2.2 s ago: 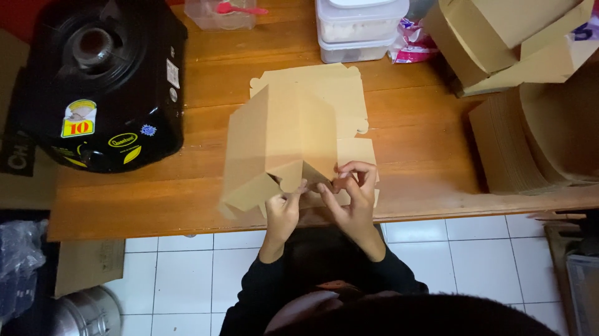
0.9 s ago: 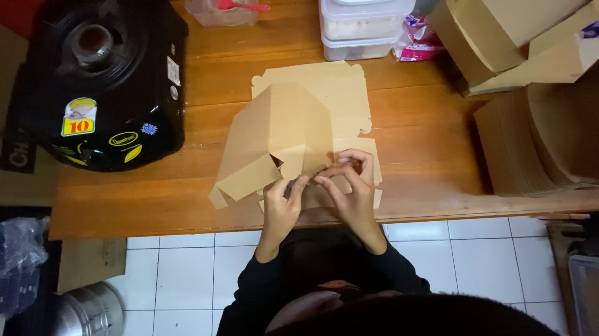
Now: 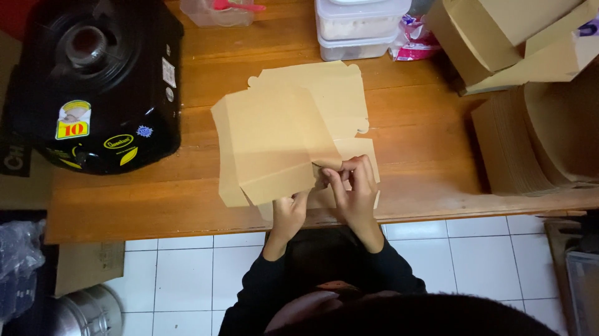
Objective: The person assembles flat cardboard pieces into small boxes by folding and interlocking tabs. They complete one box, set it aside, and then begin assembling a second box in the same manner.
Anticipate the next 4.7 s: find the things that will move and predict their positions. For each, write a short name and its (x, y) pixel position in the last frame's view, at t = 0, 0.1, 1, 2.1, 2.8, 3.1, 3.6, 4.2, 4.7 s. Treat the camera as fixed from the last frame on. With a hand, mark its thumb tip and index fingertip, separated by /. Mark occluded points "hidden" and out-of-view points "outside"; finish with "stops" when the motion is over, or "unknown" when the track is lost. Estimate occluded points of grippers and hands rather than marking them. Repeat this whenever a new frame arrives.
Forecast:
partly folded brown cardboard box: (276, 145) (279, 137) (274, 141) (277, 154) (272, 162) (275, 160) (275, 157) (273, 157) (276, 152)
left hand: (306, 182)/(310, 169) (308, 184)/(310, 173) (302, 184)/(304, 190) (315, 197)/(326, 188) (310, 175)/(309, 164) (314, 176)/(315, 172) (310, 176)/(307, 177) (305, 176)/(306, 180) (297, 171)/(295, 175)
right hand: (328, 168)/(338, 173) (326, 166)/(338, 174) (305, 204)/(341, 159) (329, 194)/(341, 165) (328, 178)/(336, 146) (327, 166)/(346, 148) (322, 167)/(343, 160) (324, 165)/(350, 147) (308, 174)/(341, 147)

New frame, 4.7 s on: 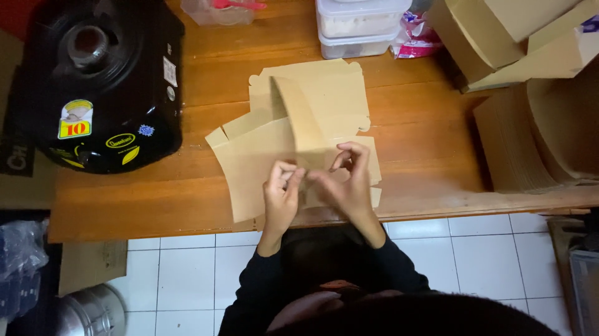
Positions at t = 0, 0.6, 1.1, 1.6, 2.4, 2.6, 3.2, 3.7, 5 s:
partly folded brown cardboard box: (278, 151) (287, 135) (294, 127) (299, 122) (295, 132) (294, 130) (298, 143) (285, 124) (260, 128)
left hand: (298, 171)/(297, 174) (272, 164)/(262, 160) (292, 173)/(289, 175) (295, 173)/(295, 164) (301, 175)/(305, 163) (310, 169)/(317, 158) (278, 206)/(276, 204) (296, 169)/(286, 176) (290, 171)/(287, 180)
right hand: (309, 174)/(343, 146) (307, 206)/(304, 183) (321, 179)/(336, 179) (321, 173)/(331, 179) (316, 171)/(322, 175) (328, 171)/(347, 156) (316, 194)/(318, 206) (308, 178)/(316, 176) (301, 175)/(305, 174)

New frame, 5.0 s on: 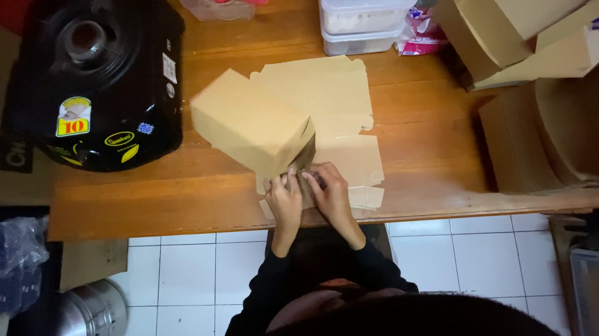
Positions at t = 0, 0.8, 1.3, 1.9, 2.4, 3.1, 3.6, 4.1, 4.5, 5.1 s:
partly folded brown cardboard box: (260, 126) (273, 117) (274, 116) (284, 108) (289, 101) (299, 106) (304, 112) (293, 148) (292, 143) (266, 162)
left hand: (291, 170)/(288, 179) (297, 168)/(298, 169) (297, 168)/(297, 168) (296, 163)/(303, 160) (301, 168)/(298, 164) (298, 174)/(299, 176) (319, 175)/(318, 177) (298, 217)/(298, 216) (342, 178)/(340, 179) (321, 157)/(322, 145)
right hand: (302, 174)/(306, 173) (304, 167)/(310, 169) (303, 168)/(309, 167) (304, 168)/(306, 161) (312, 161)/(311, 155) (313, 167)/(309, 171) (328, 169)/(336, 160) (354, 128)/(345, 125) (361, 180)/(346, 162) (335, 169)/(335, 163)

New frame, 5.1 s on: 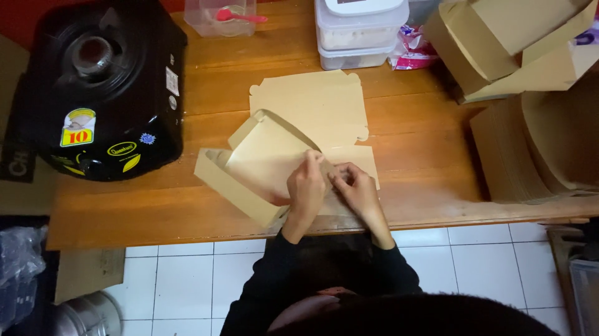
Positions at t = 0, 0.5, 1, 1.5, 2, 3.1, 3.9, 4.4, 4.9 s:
partly folded brown cardboard box: (264, 170) (266, 169) (267, 168) (267, 168) (263, 168) (254, 167) (251, 167) (252, 167) (267, 167)
left hand: (317, 166)/(318, 154) (316, 159)/(319, 163) (318, 162)/(319, 162) (316, 165)/(318, 163) (314, 165)/(322, 160) (310, 182)/(309, 178) (304, 180)/(306, 184) (318, 179)/(309, 181) (323, 185)/(329, 180)
right hand: (331, 177)/(331, 172) (323, 166)/(322, 169) (325, 164)/(325, 169) (321, 164)/(326, 167) (323, 169)/(323, 164) (315, 174)/(317, 176) (316, 175)/(315, 172) (329, 173)/(327, 179) (330, 164)/(326, 152)

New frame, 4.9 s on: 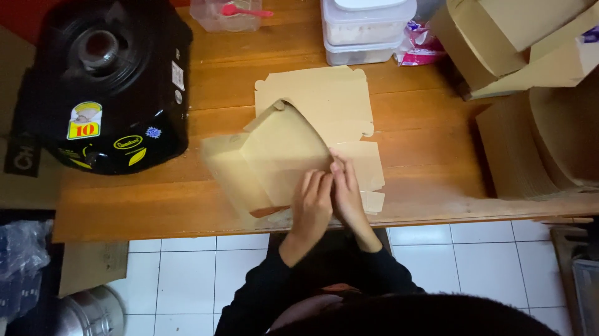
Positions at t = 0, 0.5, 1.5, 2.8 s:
partly folded brown cardboard box: (273, 162) (328, 194) (320, 203) (315, 207)
left hand: (329, 180)/(335, 175) (280, 153)/(251, 121) (292, 149)/(295, 131) (280, 147)/(286, 157)
right hand: (335, 160)/(332, 148) (374, 132)/(360, 127) (356, 145)/(346, 124) (343, 136)/(337, 134)

